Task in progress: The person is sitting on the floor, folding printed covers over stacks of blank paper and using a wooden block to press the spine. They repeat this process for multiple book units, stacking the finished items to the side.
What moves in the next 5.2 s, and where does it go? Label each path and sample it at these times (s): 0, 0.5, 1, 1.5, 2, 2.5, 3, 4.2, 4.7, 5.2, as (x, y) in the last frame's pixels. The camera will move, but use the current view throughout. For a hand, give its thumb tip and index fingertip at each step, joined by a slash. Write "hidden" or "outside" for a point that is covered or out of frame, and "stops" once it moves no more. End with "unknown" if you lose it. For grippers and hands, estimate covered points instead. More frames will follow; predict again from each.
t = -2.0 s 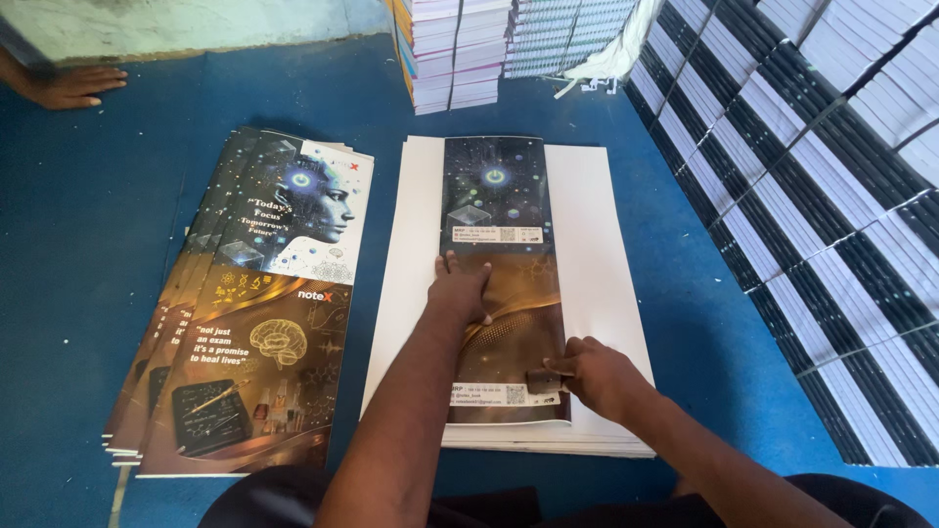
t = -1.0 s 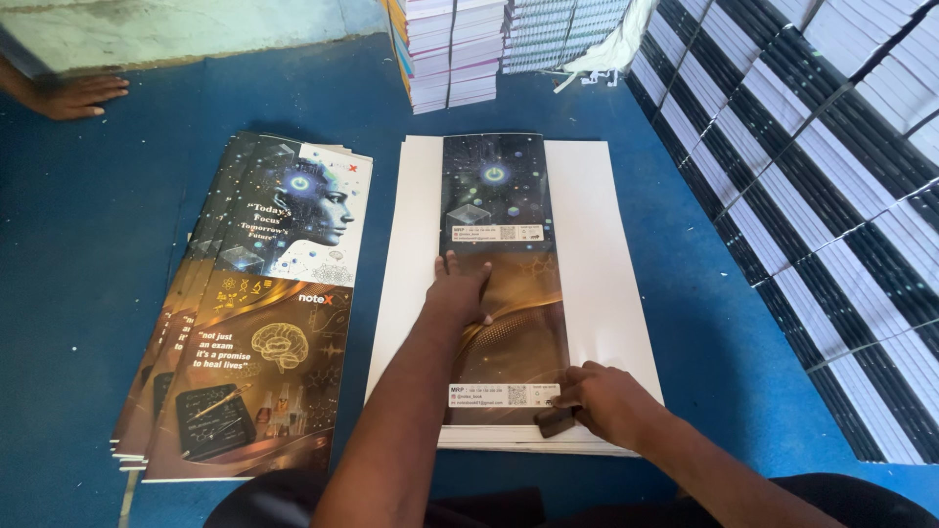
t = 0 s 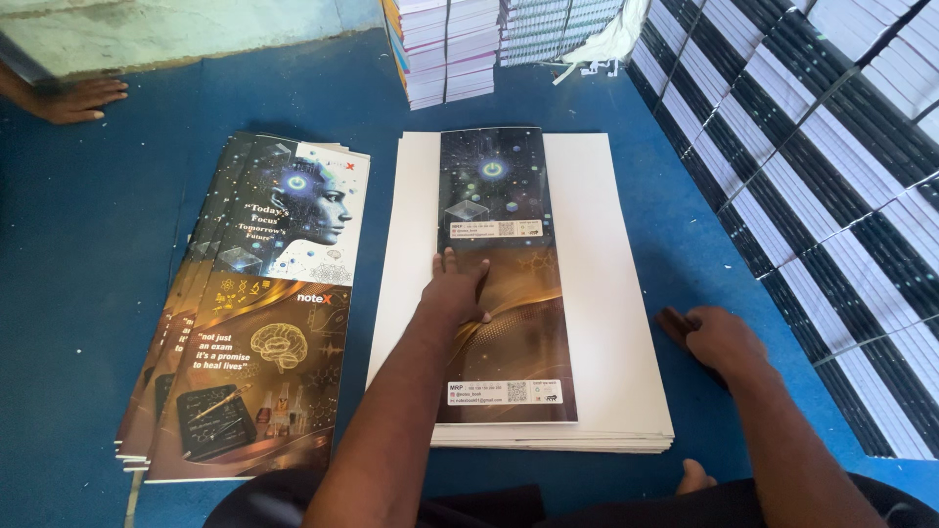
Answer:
printed notebook cover sheet: (500, 264) (498, 264) (498, 263) (491, 255) (484, 257) (471, 247) (437, 235) (299, 257) (276, 268) (270, 279)
left hand: (486, 326)/(486, 259) (484, 326)/(486, 258) (484, 323)/(482, 261) (536, 288)/(510, 271) (545, 281)/(516, 266) (522, 257)/(517, 257) (447, 248)/(449, 243) (271, 244)/(277, 217) (226, 270)/(231, 248) (240, 314)/(220, 270)
right hand: (683, 331)/(683, 332) (611, 311)/(619, 293) (561, 322)/(567, 314) (558, 319)/(554, 296) (566, 328)/(550, 292) (557, 315)/(562, 306) stops

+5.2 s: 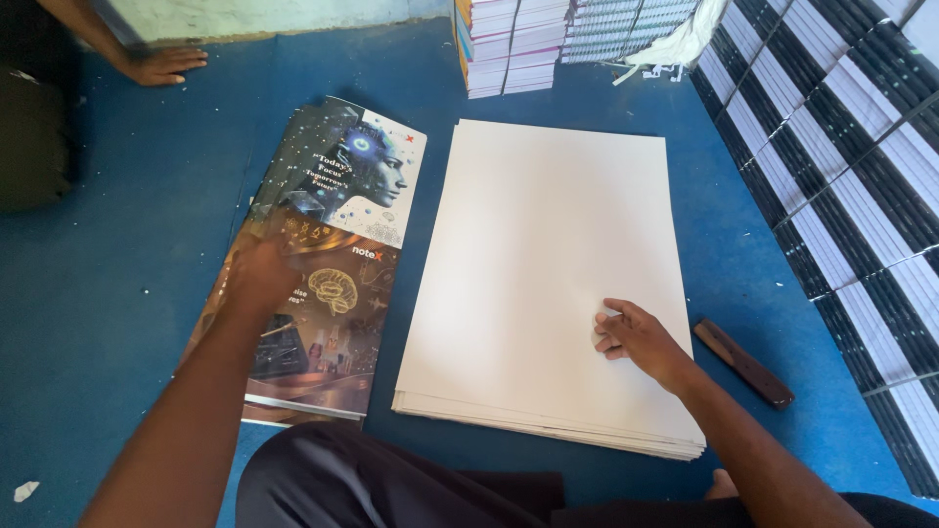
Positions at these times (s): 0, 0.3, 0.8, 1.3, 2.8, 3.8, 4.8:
printed notebook cover sheet: (553, 265) (553, 265) (553, 265) (553, 269) (564, 263) (606, 268) (615, 270)
left hand: (301, 276)/(286, 233) (298, 286)/(287, 253) (304, 290)/(291, 263) (421, 278)/(406, 265) (437, 294)/(438, 303) (469, 313)/(460, 282) (500, 313)/(495, 285)
right hand: (598, 314)/(608, 305) (597, 314)/(607, 305) (595, 318)/(602, 307) (639, 330)/(659, 295) (692, 299)/(696, 307) (738, 275)/(736, 255) (677, 286)/(664, 240)

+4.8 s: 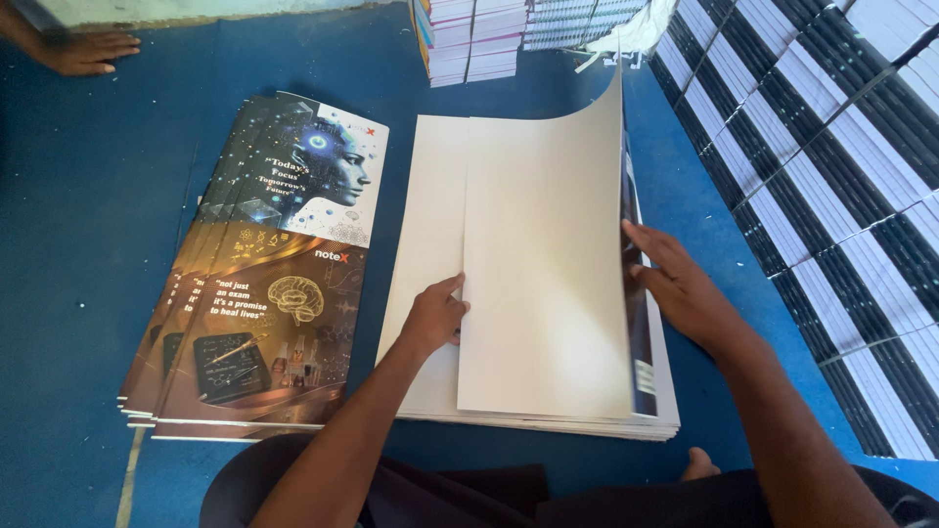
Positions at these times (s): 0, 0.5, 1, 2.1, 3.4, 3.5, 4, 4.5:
printed notebook cover sheet: (580, 257) (572, 255) (558, 243) (534, 247) (527, 253) stops
left hand: (466, 306)/(460, 276) (464, 309)/(462, 277) (468, 311)/(457, 291) (483, 290)/(472, 302) (472, 293)/(459, 289) (468, 291)/(460, 289) (459, 290)/(461, 288) (467, 296)/(459, 286)
right hand: (640, 271)/(627, 224) (583, 283)/(617, 215) (529, 293)/(560, 220) (497, 302)/(524, 238) (535, 252)/(565, 213) stops

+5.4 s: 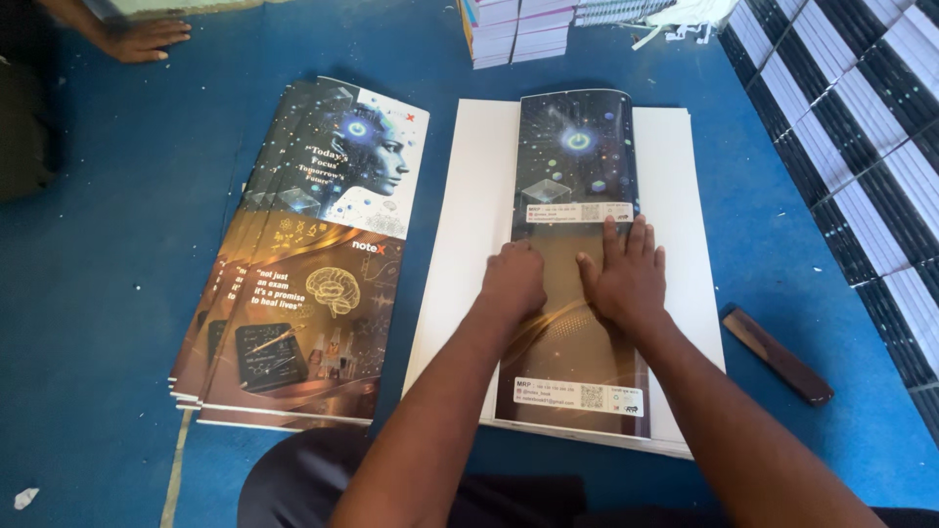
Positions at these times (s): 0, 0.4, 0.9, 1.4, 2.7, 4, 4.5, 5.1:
dark wooden block: (776, 355) (776, 355) (776, 355) hidden (770, 295) (638, 249) (632, 219) (626, 187)
left hand: (533, 286)/(531, 268) (551, 295)/(554, 245) (564, 286)/(557, 262) (570, 302)/(561, 253) (562, 318)/(562, 254) (549, 306)/(570, 249) (551, 312)/(568, 250) (548, 303)/(571, 249)
right hand: (582, 257)/(612, 216) (582, 264)/(612, 226) (562, 281)/(613, 230) (619, 260)/(633, 247) (752, 302)/(755, 288) (637, 255)/(626, 229) (634, 227)/(624, 202) (627, 194)/(626, 170)

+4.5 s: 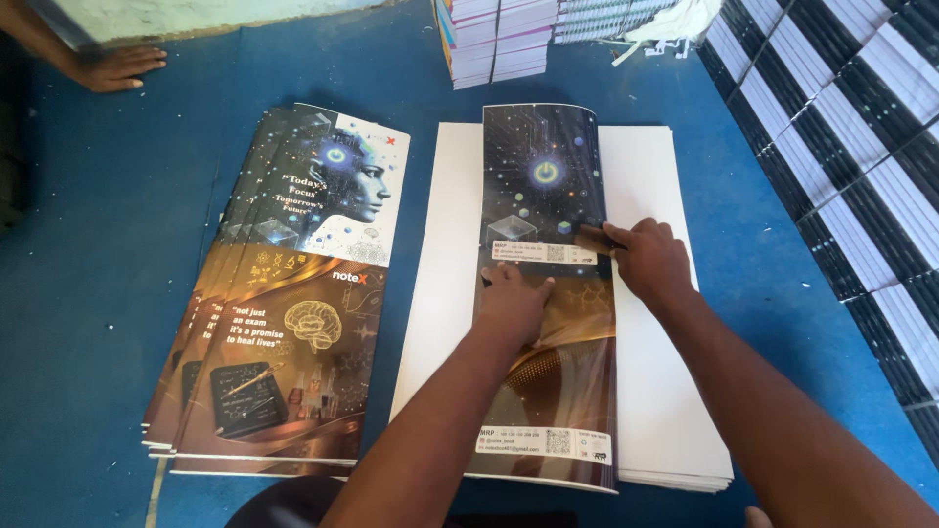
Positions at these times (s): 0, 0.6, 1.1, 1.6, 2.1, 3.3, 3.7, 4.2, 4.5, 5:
dark wooden block: (613, 246) (606, 211) (615, 183) (607, 166) (603, 153) (603, 220) (606, 240) (607, 275) (610, 294) (614, 315)
left hand: (533, 343)/(549, 278) (530, 333)/(552, 276) (529, 325)/(552, 279) (529, 321)/(550, 278) (525, 325)/(543, 279) (533, 333)/(552, 269) (537, 335)/(552, 266) (535, 329)/(552, 262) stops
right hand: (616, 252)/(606, 226) (608, 218)/(607, 192) (612, 195)/(611, 172) (607, 176)/(610, 154) (601, 164)/(610, 143) (603, 227)/(600, 203) (606, 244)/(596, 218) (611, 277)/(600, 252) (613, 293)/(603, 270) (618, 318)/(604, 292)

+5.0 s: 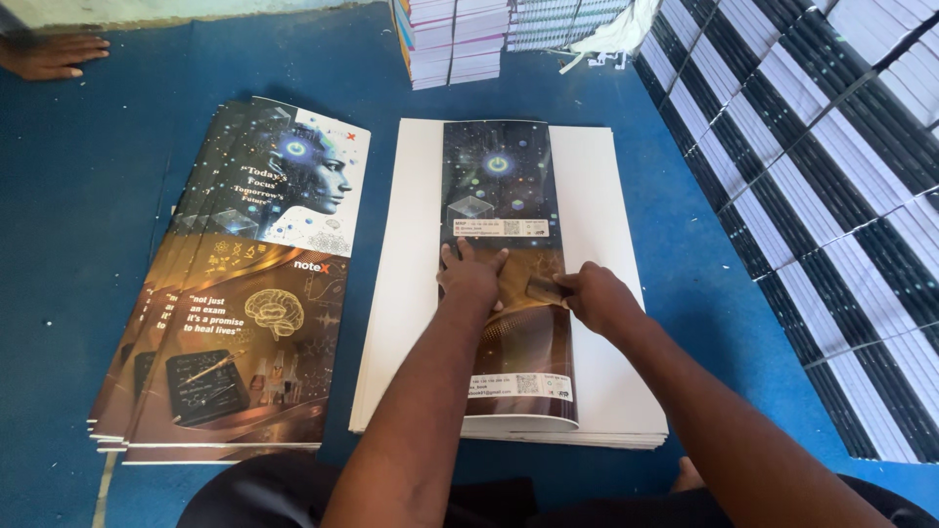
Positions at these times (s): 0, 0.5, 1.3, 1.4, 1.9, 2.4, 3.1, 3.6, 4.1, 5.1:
dark wooden block: (565, 293) (568, 283) (574, 318) (578, 329) (588, 364) (607, 404) (706, 339) (717, 340) (728, 341) (728, 341)
printed notebook cover sheet: (503, 258) (501, 250) (500, 248) (502, 249) (506, 253) (507, 250) (506, 259) (506, 257) (511, 258) (482, 246)
left hand: (495, 315)/(506, 248) (503, 303)/(503, 242) (505, 300)/(501, 239) (503, 303)/(501, 240) (506, 300)/(502, 241) (506, 300)/(502, 241) (502, 304)/(503, 255) (497, 303)/(502, 260) (491, 307)/(474, 290) (528, 293)/(512, 291)
right hand: (568, 299)/(556, 277) (573, 288)/(558, 266) (579, 320)/(563, 301) (583, 334)/(566, 312) (587, 368)/(570, 351) (606, 406)/(597, 386) (693, 327)/(696, 313) (645, 293)/(653, 283) (581, 299)/(574, 308) (567, 305)/(561, 314)

